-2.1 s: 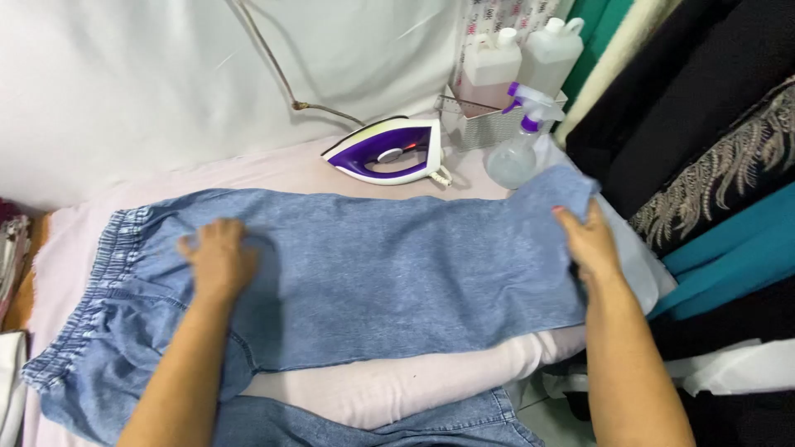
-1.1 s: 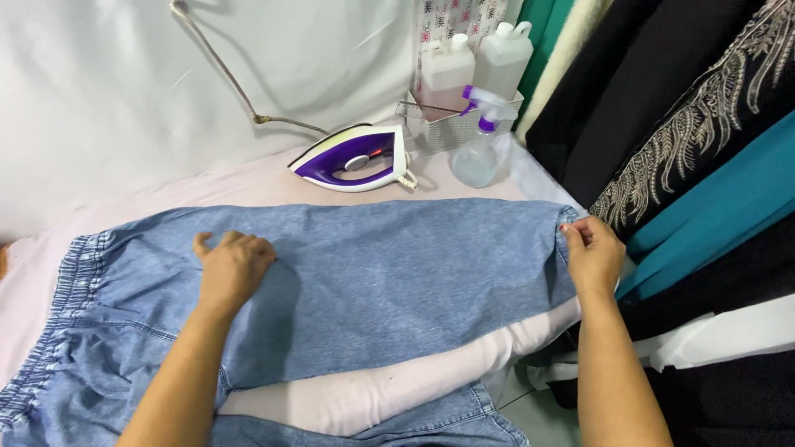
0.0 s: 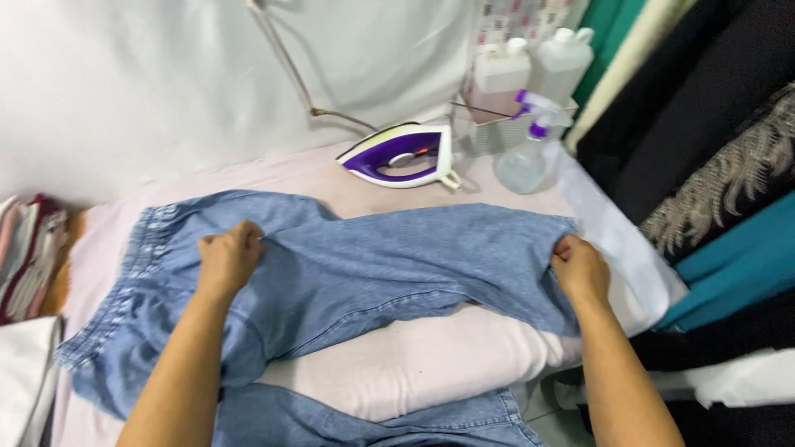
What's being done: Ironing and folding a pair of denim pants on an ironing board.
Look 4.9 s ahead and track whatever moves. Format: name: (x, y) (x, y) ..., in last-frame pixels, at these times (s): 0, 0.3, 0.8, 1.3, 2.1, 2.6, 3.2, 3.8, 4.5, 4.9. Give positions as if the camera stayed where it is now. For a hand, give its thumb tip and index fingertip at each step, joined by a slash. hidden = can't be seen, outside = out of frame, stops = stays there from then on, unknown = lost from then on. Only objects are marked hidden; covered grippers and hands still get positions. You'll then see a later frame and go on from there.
light blue denim pants: (311, 273) (312, 283) (299, 263) (270, 232) (252, 279) (239, 284) (284, 325) (295, 319) (312, 304) (310, 287)
left hand: (258, 243)/(258, 234) (275, 256)/(269, 238) (203, 218)/(209, 212) (119, 201)/(126, 197) (136, 310)/(143, 306) (260, 420)/(255, 392) (226, 347)/(222, 327) (280, 375)/(279, 352) (206, 293)/(204, 285) (221, 299)/(220, 294)
right hand: (548, 258)/(554, 252) (547, 259)/(556, 256) (600, 193)/(605, 194) (574, 108)/(587, 94) (497, 268)/(491, 265) (391, 432)/(389, 410) (425, 261)/(427, 263) (450, 349)/(453, 340) (477, 257)/(473, 239) (540, 274)/(534, 284)

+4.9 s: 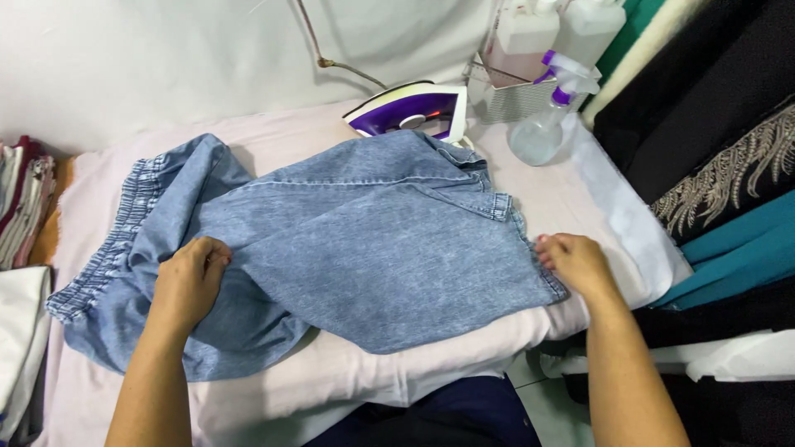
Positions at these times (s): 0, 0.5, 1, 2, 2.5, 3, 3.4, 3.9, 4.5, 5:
light blue denim pants: (317, 248) (320, 251) (315, 248) (311, 249) (318, 249) (317, 257) (330, 260) (322, 287) (329, 288) (338, 269)
left hand: (225, 258)/(224, 253) (229, 272)/(220, 257) (239, 282)/(219, 258) (241, 287)/(222, 261) (240, 287)/(224, 264) (262, 297)/(255, 285) (298, 307)/(297, 299) (235, 307)/(227, 302) (244, 296)/(240, 292) (271, 292)/(260, 279)
right hand: (549, 242)/(542, 252) (507, 241)/(521, 226) (512, 228)/(515, 225) (515, 220)/(516, 220) (560, 201)/(565, 183) (613, 173)/(614, 171) (650, 170)/(652, 170) (638, 176)/(637, 175) (651, 173)/(652, 172) (673, 177)/(671, 166)

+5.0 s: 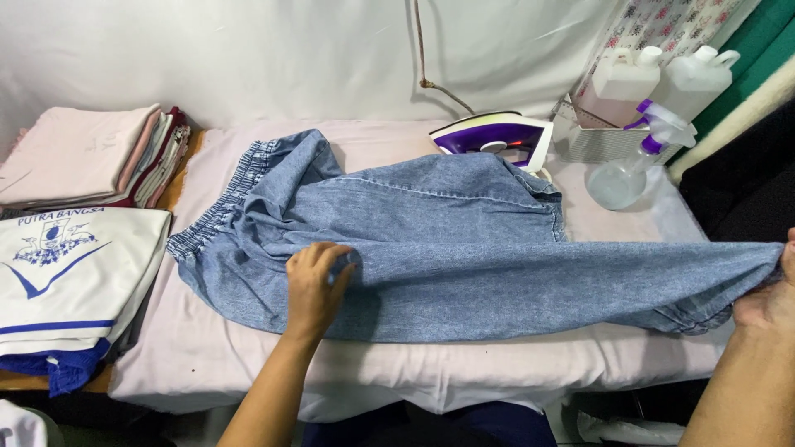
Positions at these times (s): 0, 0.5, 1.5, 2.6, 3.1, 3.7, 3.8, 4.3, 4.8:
light blue denim pants: (410, 261) (412, 261) (405, 251) (386, 238) (385, 188) (377, 203) (372, 203) (376, 209) (382, 222)
left hand: (351, 266)/(345, 251) (365, 251)/(363, 246) (319, 244)/(317, 249) (162, 153)/(161, 151) (345, 182)/(348, 161) (452, 264)/(466, 240) (465, 277)/(486, 258) (471, 280)/(480, 243) (230, 290)/(170, 271)
right hand: (789, 245)/(789, 233) (781, 257)/(787, 249) (765, 250)/(767, 248) (668, 204)/(662, 195) (570, 209)/(565, 211) (570, 292)/(568, 277) (573, 301)/(571, 288) (626, 231)/(622, 212) (544, 271)/(580, 268)

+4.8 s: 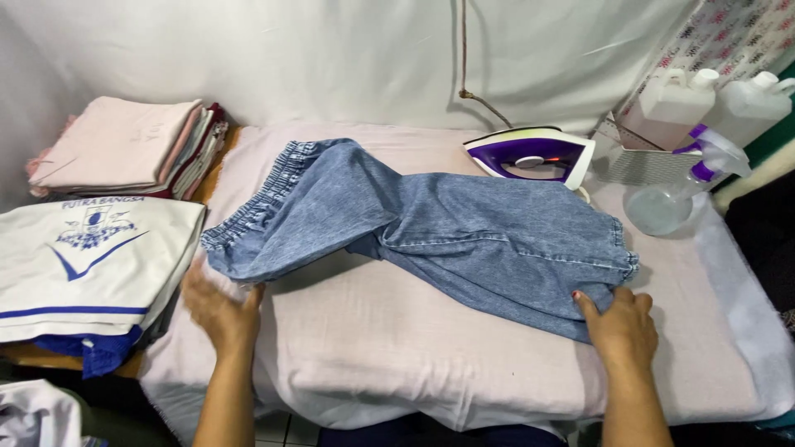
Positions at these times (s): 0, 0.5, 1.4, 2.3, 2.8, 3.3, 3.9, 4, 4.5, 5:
light blue denim pants: (410, 230) (451, 251) (451, 262) (450, 222) (483, 241) (443, 245) (449, 259) (448, 257) (446, 259) (434, 247)
left hand: (258, 287)/(204, 264) (275, 320)/(271, 288) (258, 217)/(266, 221) (219, 152)/(227, 141) (327, 236)/(308, 200) (212, 169)/(204, 146) (200, 238)/(194, 237) (194, 229)/(189, 221) (203, 247)/(185, 244) (551, 282)/(572, 272)
right hand: (575, 295)/(614, 295) (677, 303)/(702, 286) (501, 235)/(506, 211) (525, 210)/(523, 208) (509, 323)/(530, 289) (551, 312)/(563, 307) (538, 279)/(545, 271) (533, 340)/(540, 316) (638, 275)/(639, 275) (654, 249)/(655, 235)

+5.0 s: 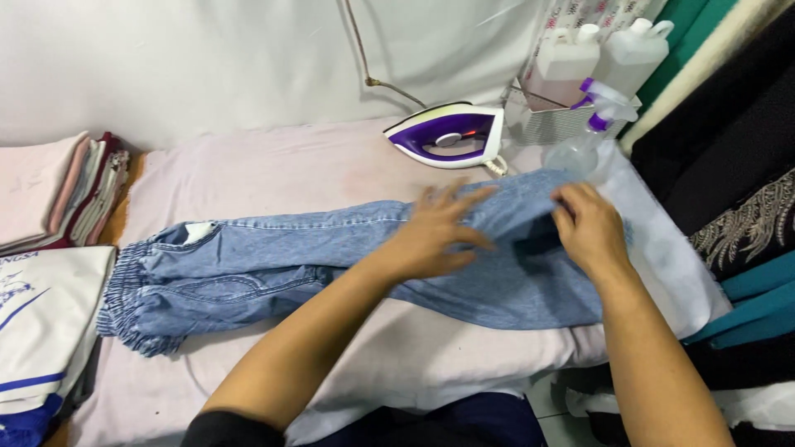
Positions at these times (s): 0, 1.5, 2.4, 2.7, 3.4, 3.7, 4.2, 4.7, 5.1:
light blue denim pants: (360, 248) (379, 270) (384, 257) (376, 256) (315, 230) (332, 243) (326, 272) (332, 275) (332, 275)
left hand: (469, 259)/(485, 247) (451, 116)/(452, 95) (316, 255)/(319, 228) (235, 267)/(215, 225) (164, 149)/(145, 137) (296, 282)/(268, 233) (225, 351)/(221, 333) (133, 330)/(71, 328) (269, 335)/(265, 321)
right hand: (556, 210)/(555, 196) (555, 250)/(585, 230) (522, 225)/(545, 186) (479, 213)/(481, 211) (491, 176)/(487, 171) (607, 198)/(620, 199) (610, 214)/(617, 225) (655, 240)/(657, 232) (620, 258)/(621, 248)

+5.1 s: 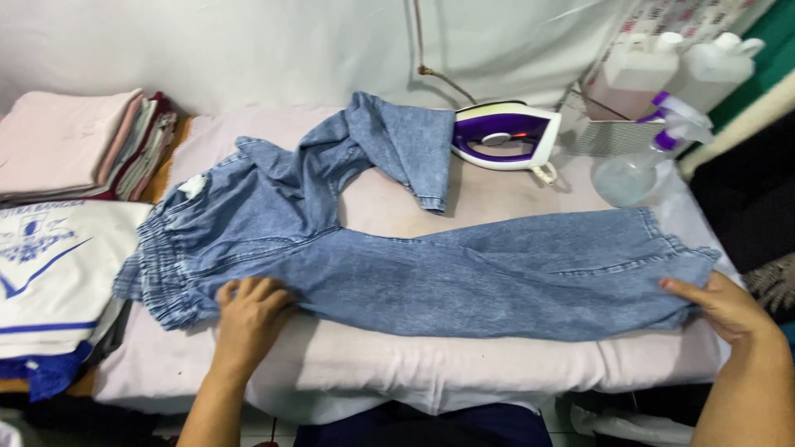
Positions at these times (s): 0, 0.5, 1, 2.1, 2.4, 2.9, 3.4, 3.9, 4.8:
light blue denim pants: (360, 261) (380, 235) (373, 115) (369, 232) (371, 249) (342, 244) (344, 258) (324, 264) (258, 269)
left hand: (292, 312)/(290, 298) (177, 208)/(179, 209) (104, 63)/(88, 58) (340, 154)/(348, 118) (382, 175)/(403, 165) (280, 117)/(280, 72) (179, 172)/(170, 141) (142, 242)/(137, 245) (57, 209)/(40, 183)
right hand: (665, 283)/(666, 272) (658, 244)/(652, 223) (663, 65)/(681, 37) (490, 235)/(485, 227) (467, 236)/(463, 234) (462, 237)/(457, 236) (464, 244)/(459, 240) (276, 207)/(304, 217) (207, 214)/(194, 207)

